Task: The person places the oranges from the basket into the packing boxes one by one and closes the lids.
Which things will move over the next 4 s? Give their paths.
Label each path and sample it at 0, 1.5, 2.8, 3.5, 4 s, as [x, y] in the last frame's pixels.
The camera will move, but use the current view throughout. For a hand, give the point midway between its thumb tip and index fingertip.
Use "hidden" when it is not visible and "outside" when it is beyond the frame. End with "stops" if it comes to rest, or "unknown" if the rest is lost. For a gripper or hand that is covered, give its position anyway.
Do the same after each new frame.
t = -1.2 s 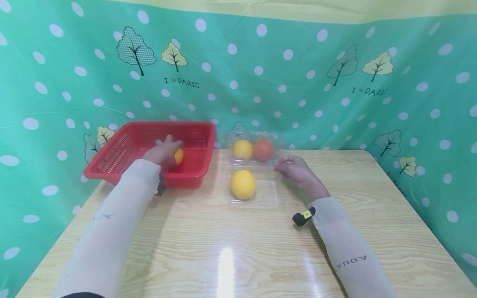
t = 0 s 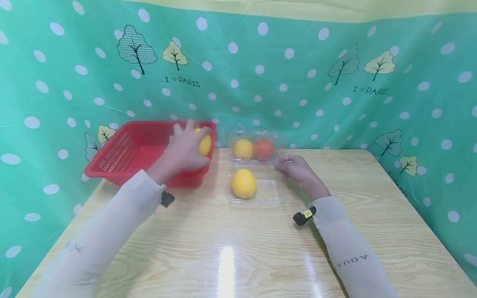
orange: [200, 143] [269, 180] [269, 184] stops
left hand: [205, 147] [277, 182] [277, 183] [262, 162] [250, 135]

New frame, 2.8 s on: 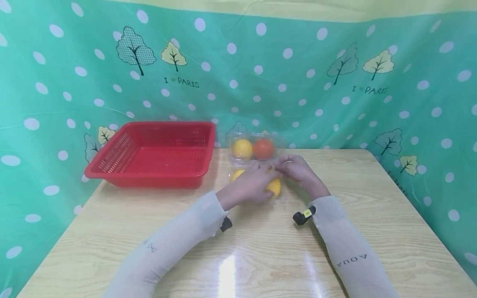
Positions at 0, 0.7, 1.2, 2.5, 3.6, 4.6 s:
left hand: [276, 183] [261, 162] [249, 135] [237, 151] [229, 190] [228, 198]
right hand: [274, 166] [274, 166] [274, 166] [285, 155] [282, 192] [283, 202]

